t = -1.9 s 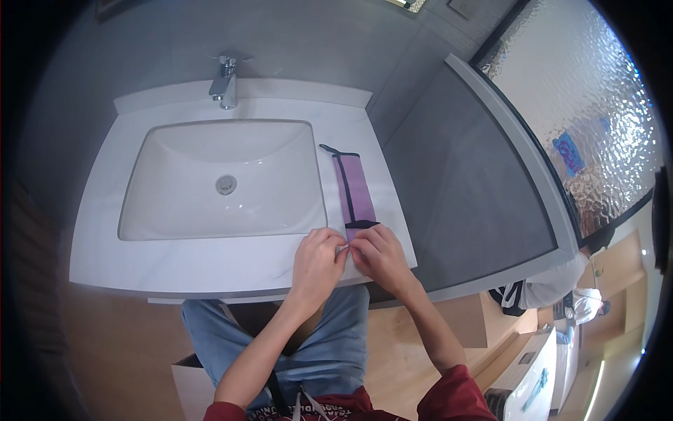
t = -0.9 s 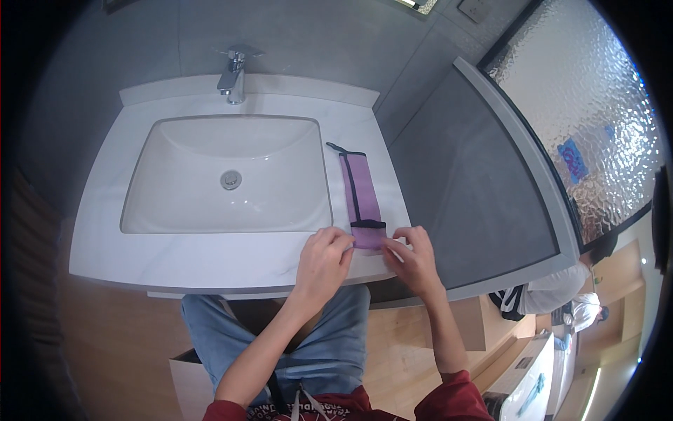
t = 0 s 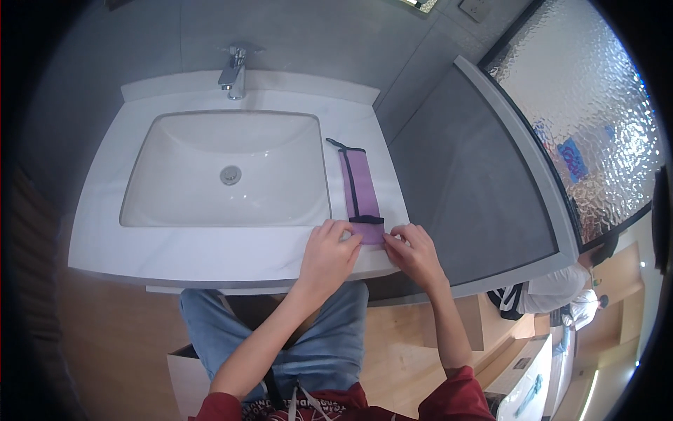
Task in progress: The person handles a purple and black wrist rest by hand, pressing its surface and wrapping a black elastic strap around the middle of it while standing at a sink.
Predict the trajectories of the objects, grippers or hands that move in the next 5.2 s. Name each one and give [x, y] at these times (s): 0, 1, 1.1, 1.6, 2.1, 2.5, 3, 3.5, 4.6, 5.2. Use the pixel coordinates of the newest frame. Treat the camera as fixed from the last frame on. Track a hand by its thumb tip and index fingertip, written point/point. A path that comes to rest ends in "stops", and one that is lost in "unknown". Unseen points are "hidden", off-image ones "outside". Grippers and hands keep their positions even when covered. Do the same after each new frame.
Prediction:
purple and black fabric wrist rest: [360, 195] [361, 193] [360, 192] [361, 194] [360, 194] [359, 195] [359, 197] [356, 193] [356, 208] [360, 225]
left hand: [356, 245]/[360, 237] [365, 241]/[365, 239] [362, 241]/[362, 240] [359, 243]/[362, 236] [357, 242]/[359, 229] [353, 244]/[356, 224] [346, 246]/[341, 216] [379, 244]/[345, 203] [341, 252]/[322, 214] [316, 243]/[296, 210]
right hand: [391, 246]/[388, 236] [380, 244]/[384, 242] [379, 242]/[382, 242] [379, 246]/[381, 244] [380, 244]/[379, 228] [376, 245]/[378, 224] [383, 225]/[383, 210] [356, 181]/[364, 186] [376, 179]/[386, 182] [397, 221]/[405, 206]

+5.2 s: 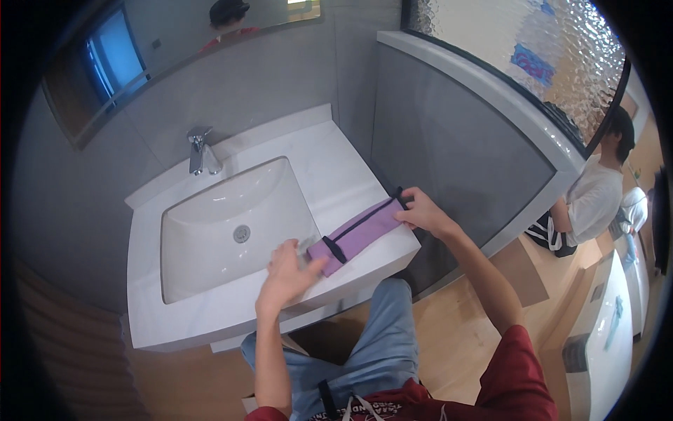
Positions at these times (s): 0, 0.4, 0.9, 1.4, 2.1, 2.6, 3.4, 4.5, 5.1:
purple and black fabric wrist rest: [359, 233] [363, 236] [363, 236] [359, 230] [356, 233] [350, 218] stops
left hand: [321, 263]/[297, 242] [320, 250]/[300, 256] [323, 253]/[307, 250] [324, 197]/[322, 189] [344, 251]/[359, 231] [352, 243]/[346, 241] [345, 231]/[339, 228] [345, 257]/[343, 245] [352, 256]/[352, 246]
right hand: [394, 215]/[401, 196] [399, 206]/[399, 216] [404, 215]/[406, 221] [384, 272]/[391, 241] [374, 284]/[373, 268] [359, 234]/[367, 225] [360, 234]/[364, 220] [369, 253]/[367, 243] [372, 257]/[366, 244]

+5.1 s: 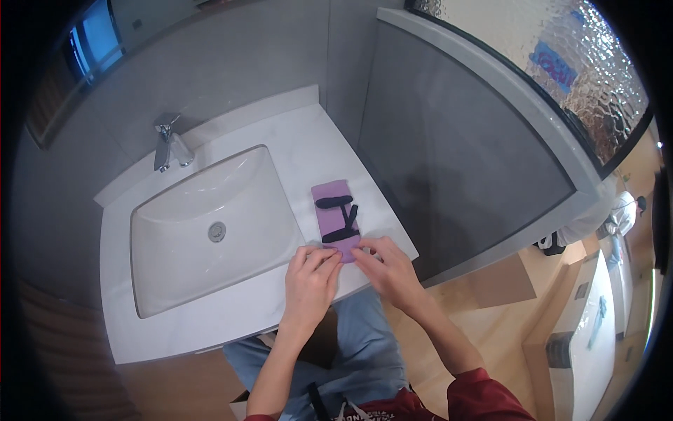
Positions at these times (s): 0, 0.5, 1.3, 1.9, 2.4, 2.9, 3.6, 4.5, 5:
left hand: [339, 266]/[339, 255] [335, 267]/[337, 258] [332, 270]/[336, 259] [340, 266]/[340, 262] [332, 267]/[331, 258] [328, 267]/[328, 258] [328, 266]/[328, 257] [325, 269]/[323, 262] [334, 270]/[325, 250]
right hand: [361, 265]/[355, 252] [356, 261]/[355, 257] [375, 263]/[363, 254] [363, 263]/[364, 260] [362, 260]/[365, 259] [364, 259]/[367, 256] [354, 260]/[357, 257] [336, 269]/[338, 265] [338, 261]/[332, 242]

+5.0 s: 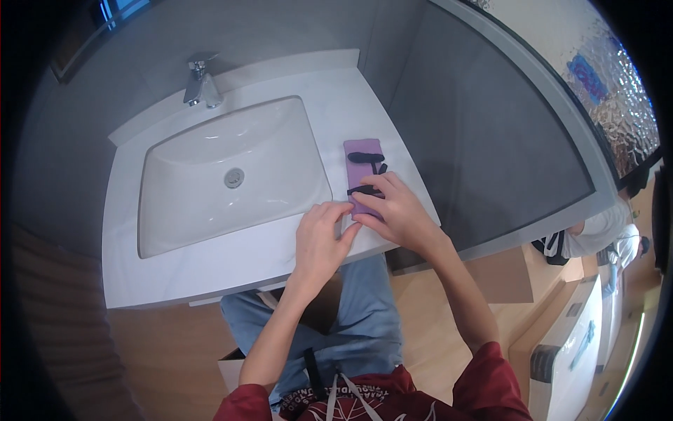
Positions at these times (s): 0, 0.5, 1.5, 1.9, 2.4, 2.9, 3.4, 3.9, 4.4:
left hand: [355, 227]/[349, 205] [362, 218]/[359, 189] [365, 223]/[365, 192] [367, 222]/[370, 213] [366, 223]/[368, 215] [365, 227]/[369, 216] [356, 225]/[360, 217] [361, 225]/[364, 219] [365, 222]/[367, 212]
right hand: [362, 217]/[359, 197] [386, 217]/[381, 188] [382, 223]/[376, 190] [387, 224]/[385, 211] [379, 224]/[378, 214] [379, 223]/[378, 217] [392, 224]/[390, 215] [385, 226]/[382, 218] [380, 225]/[379, 215]

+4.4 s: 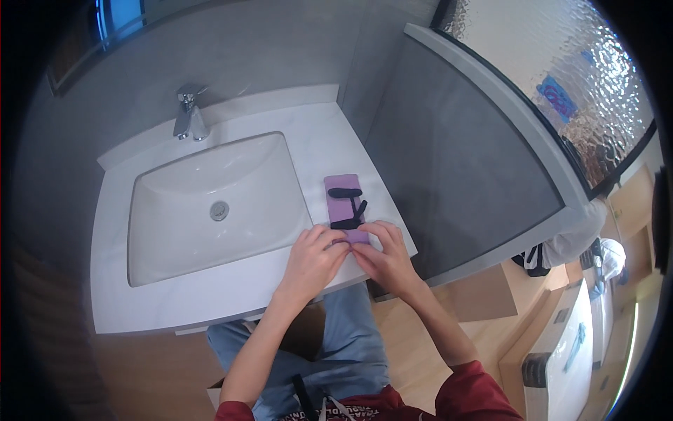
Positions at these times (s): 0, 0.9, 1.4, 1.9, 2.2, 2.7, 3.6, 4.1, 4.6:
purple and black fabric wrist rest: [347, 209] [347, 211] [345, 211] [345, 211] [346, 211] [329, 227] [336, 220] [343, 224] [345, 221]
left hand: [345, 253]/[347, 244] [336, 247]/[325, 225] [331, 251]/[326, 233] [331, 250]/[317, 234] [341, 241]/[325, 236] [304, 243]/[299, 248] [307, 209]/[294, 203] [299, 210]/[301, 215] [314, 201]/[314, 192]
right hand: [360, 255]/[358, 246] [368, 252]/[366, 243] [372, 240]/[371, 228] [366, 251]/[363, 242] [364, 253]/[362, 245] [348, 248]/[349, 238] [370, 230]/[376, 233] [379, 231]/[390, 235] [373, 234]/[375, 220]

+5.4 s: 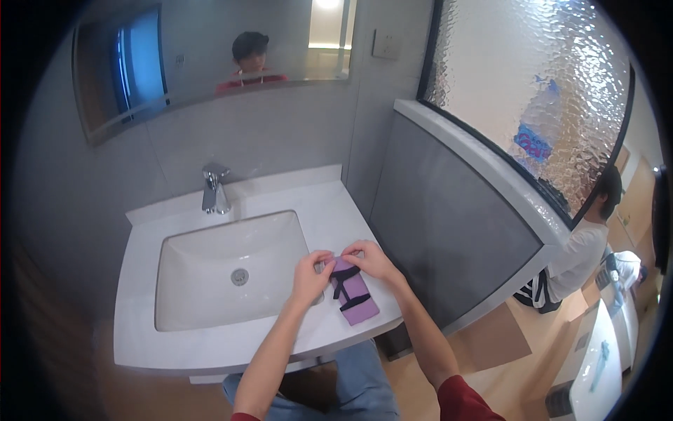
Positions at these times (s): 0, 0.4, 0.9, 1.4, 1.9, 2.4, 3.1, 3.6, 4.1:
left hand: [333, 263]/[331, 256] [334, 293]/[327, 289] [328, 282]/[321, 276] [345, 295]/[342, 282] [342, 299]/[337, 291] [338, 292]/[335, 290] stops
right hand: [346, 260]/[345, 256] [368, 266]/[367, 263] [364, 291]/[359, 277] [363, 290]/[358, 278] [364, 289]/[360, 279] [364, 288]/[361, 282] stops

